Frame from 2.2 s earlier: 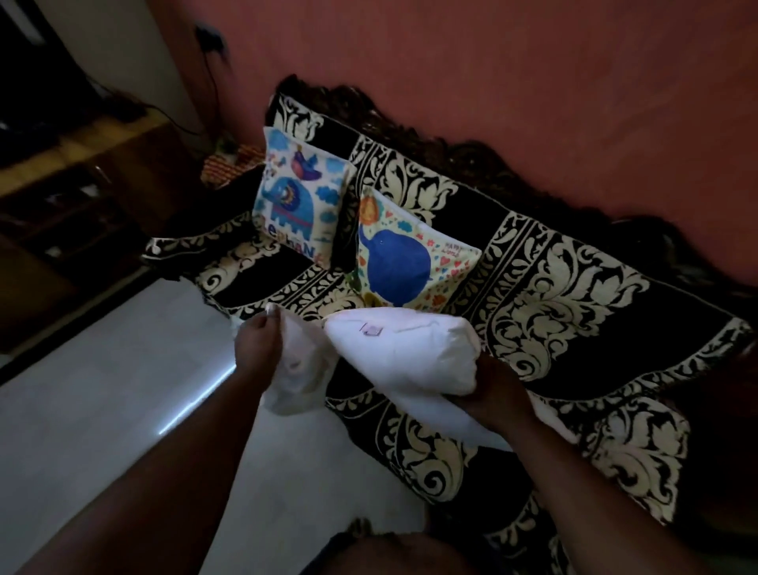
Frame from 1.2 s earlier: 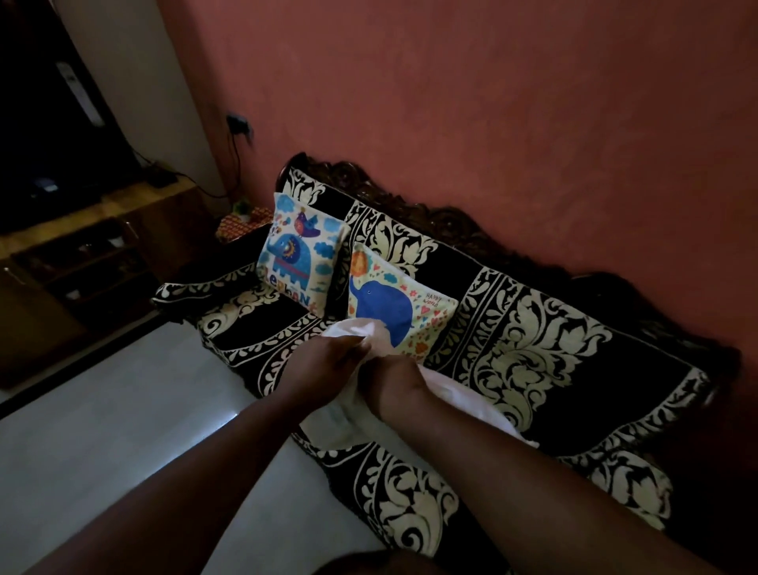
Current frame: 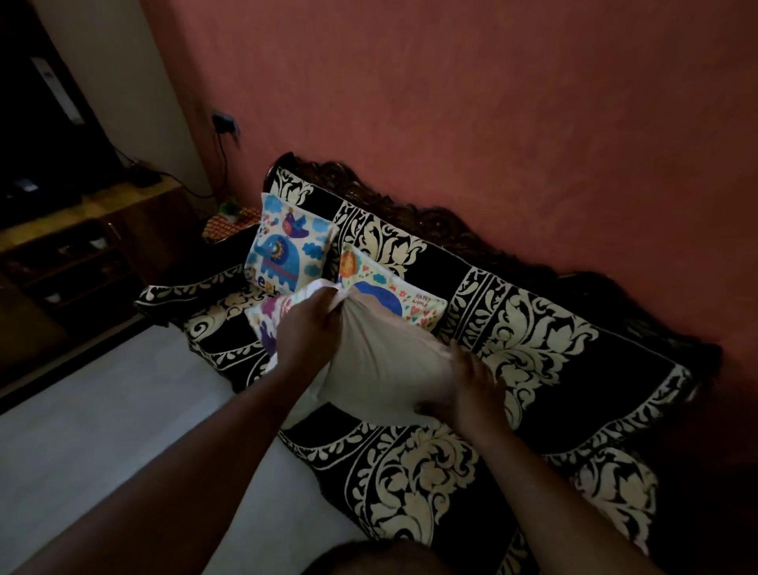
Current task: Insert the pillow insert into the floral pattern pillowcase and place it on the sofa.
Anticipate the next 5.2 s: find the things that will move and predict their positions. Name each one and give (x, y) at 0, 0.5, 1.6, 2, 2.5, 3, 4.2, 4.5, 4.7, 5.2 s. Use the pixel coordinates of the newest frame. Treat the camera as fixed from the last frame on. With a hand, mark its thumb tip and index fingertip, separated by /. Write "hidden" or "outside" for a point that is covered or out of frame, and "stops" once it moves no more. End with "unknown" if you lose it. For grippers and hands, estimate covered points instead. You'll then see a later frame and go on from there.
white pillow insert: (397, 368) (408, 340) (388, 375) (386, 372) (393, 352) (438, 327) (415, 364) (409, 395) (418, 426) (443, 457)
floral pattern pillowcase: (296, 385) (311, 380) (307, 415) (303, 388) (322, 271) (383, 274) (383, 421) (392, 443) (418, 480) (460, 498)
left hand: (334, 299)/(336, 292) (309, 279)/(318, 283) (320, 342)/(300, 338) (315, 296)/(321, 295) (379, 307)/(358, 272) (368, 410)/(364, 398) (372, 324)/(371, 316) (373, 353)/(372, 347) (381, 402)/(382, 385) (422, 477)/(423, 474)
right hand: (410, 406)/(457, 341) (410, 399)/(455, 348) (401, 361)/(425, 324) (389, 383)/(399, 352) (397, 340)/(415, 321) (459, 295)/(504, 282) (409, 377)/(442, 344) (422, 412)/(432, 383) (440, 455)/(442, 423) (456, 463)/(452, 434)

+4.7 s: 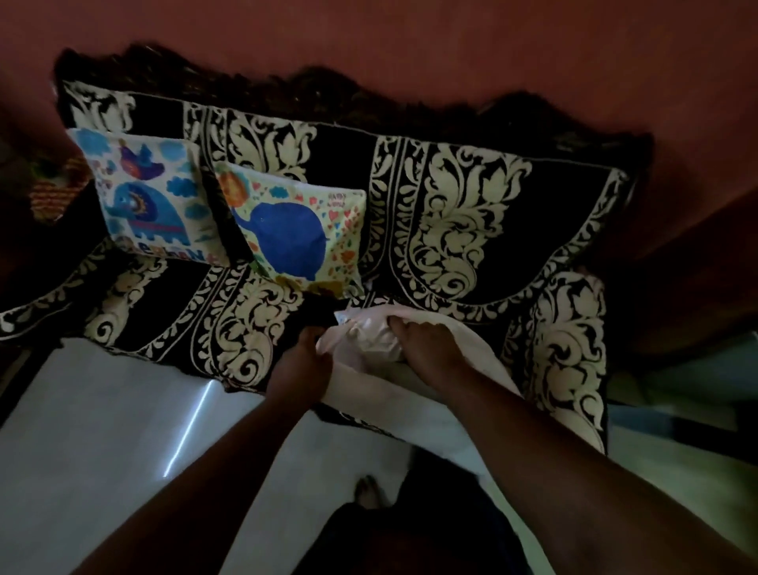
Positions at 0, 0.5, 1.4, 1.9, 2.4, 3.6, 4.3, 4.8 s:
white pillow insert: (379, 346) (415, 357) hidden hidden hidden hidden hidden hidden
floral pattern pillowcase: (397, 403) (442, 389) (437, 369) (429, 359) (436, 349) (467, 244) (487, 188) (472, 238)
left hand: (326, 351)/(321, 329) (401, 390)/(402, 383) (393, 345)/(381, 342) (383, 325)/(373, 324) (383, 308)/(370, 289) (370, 208)/(380, 209) (372, 104)/(377, 98) (374, 176)/(379, 179)
right hand: (410, 364)/(403, 331) (429, 357)/(417, 331) (491, 366)/(507, 392) (482, 338)/(504, 339) (498, 334)/(518, 328) (594, 239)/(589, 243) (693, 141)/(686, 144) (625, 228)/(626, 231)

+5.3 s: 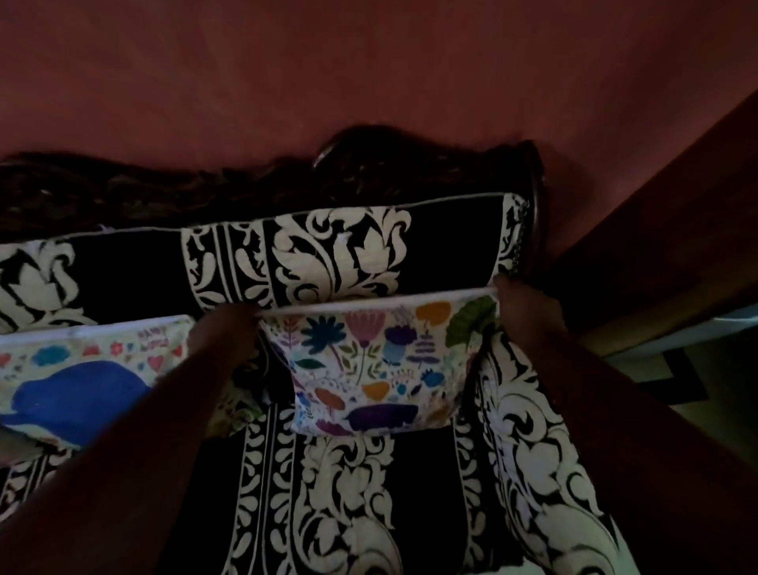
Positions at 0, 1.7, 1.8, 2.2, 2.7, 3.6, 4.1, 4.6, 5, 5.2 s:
floral pattern pillowcase: (374, 368) hidden (378, 334) (376, 344) (375, 348) (377, 347) (392, 345) stops
blue elephant Happy World cushion: (95, 391) (95, 391) (95, 391) (95, 391) (95, 391) (95, 391) (95, 391) (65, 403) (80, 389) (107, 393)

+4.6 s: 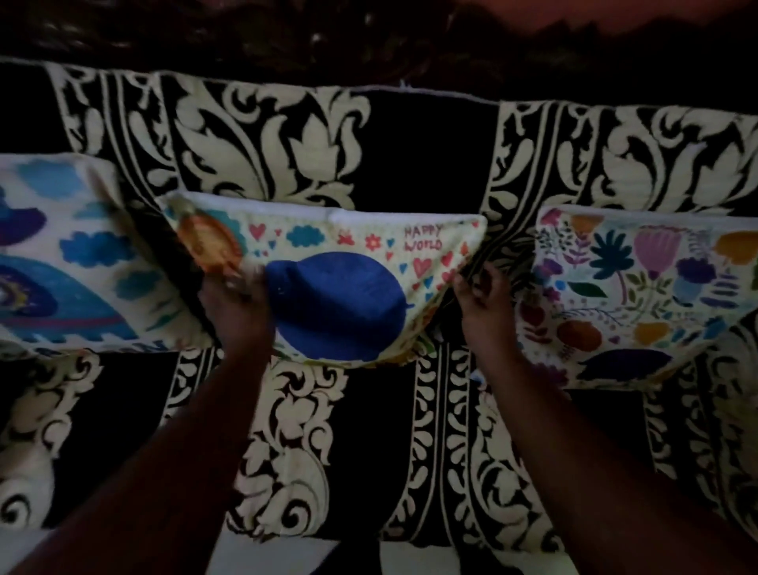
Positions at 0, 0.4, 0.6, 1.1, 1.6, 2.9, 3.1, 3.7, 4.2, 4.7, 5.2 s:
blue elephant Happy World cushion: (338, 290) (346, 279) (359, 291) (372, 288) (367, 292) (353, 301) (353, 290) stops
elephant, bird and clouds cushion: (65, 261) (65, 261) (65, 261) (65, 261) (65, 261) (65, 261) (65, 261) (65, 261) outside (29, 260) outside
left hand: (259, 265)/(233, 276) (208, 214)/(199, 217) (224, 225)/(218, 233) (291, 362)/(281, 343) (290, 351)/(267, 315) (202, 317)/(209, 328) (94, 421)/(117, 404) outside outside outside outside
right hand: (455, 276)/(480, 264) (494, 226)/(492, 237) (496, 244)/(497, 254) (417, 364)/(424, 362) (435, 347)/(456, 324) (435, 315)/(466, 299) (346, 378)/(392, 346) outside outside/(27, 223) (85, 199)/(100, 163) (89, 162)/(107, 159)

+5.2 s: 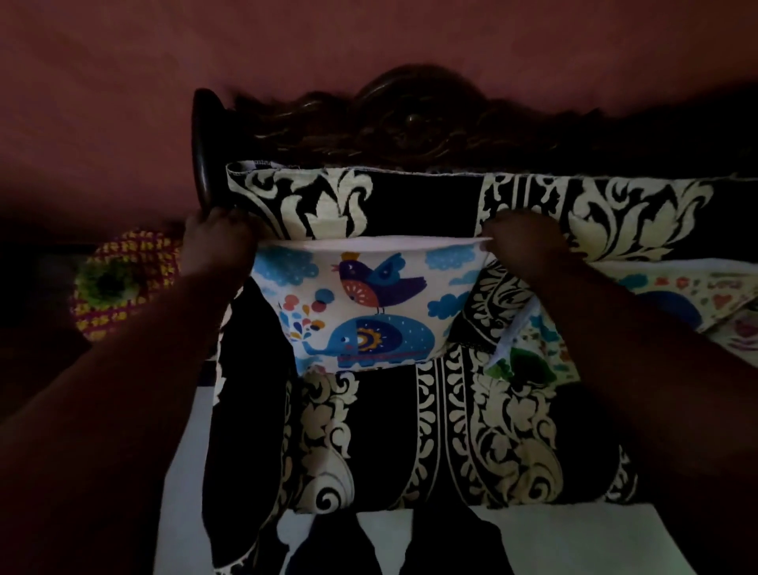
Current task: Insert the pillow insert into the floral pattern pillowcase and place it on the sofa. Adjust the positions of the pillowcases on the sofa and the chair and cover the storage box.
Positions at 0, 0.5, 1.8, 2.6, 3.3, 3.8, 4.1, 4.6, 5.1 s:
left hand: (239, 244)/(249, 232) (295, 345)/(286, 351) (345, 386)/(327, 369) outside unknown
right hand: (485, 244)/(493, 238) (457, 323)/(471, 313) (467, 399)/(465, 389) outside unknown

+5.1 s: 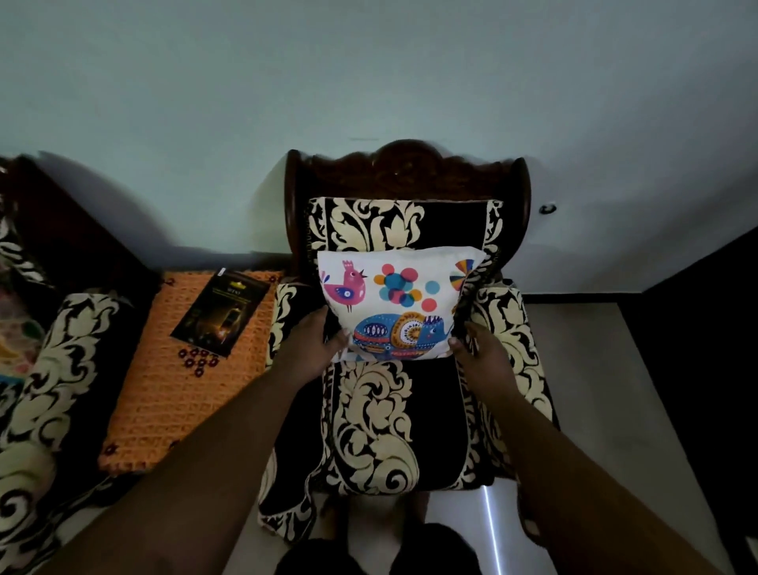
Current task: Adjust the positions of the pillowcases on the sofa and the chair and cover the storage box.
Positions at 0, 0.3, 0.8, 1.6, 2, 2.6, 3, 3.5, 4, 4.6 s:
left hand: (349, 328)/(329, 306) (348, 287)/(339, 261) (335, 261)/(331, 257) (342, 322)/(338, 323) (348, 357)/(341, 353) (357, 355)/(352, 352) (357, 332)/(345, 325) (319, 386)/(299, 365) (93, 571)/(101, 504) outside
right hand: (453, 338)/(460, 327) (461, 272)/(465, 258) (469, 268)/(471, 260) (455, 342)/(464, 338) (440, 343)/(447, 338) (437, 354)/(441, 350) (421, 329)/(430, 323) (414, 377)/(424, 361) (202, 498)/(249, 435) outside

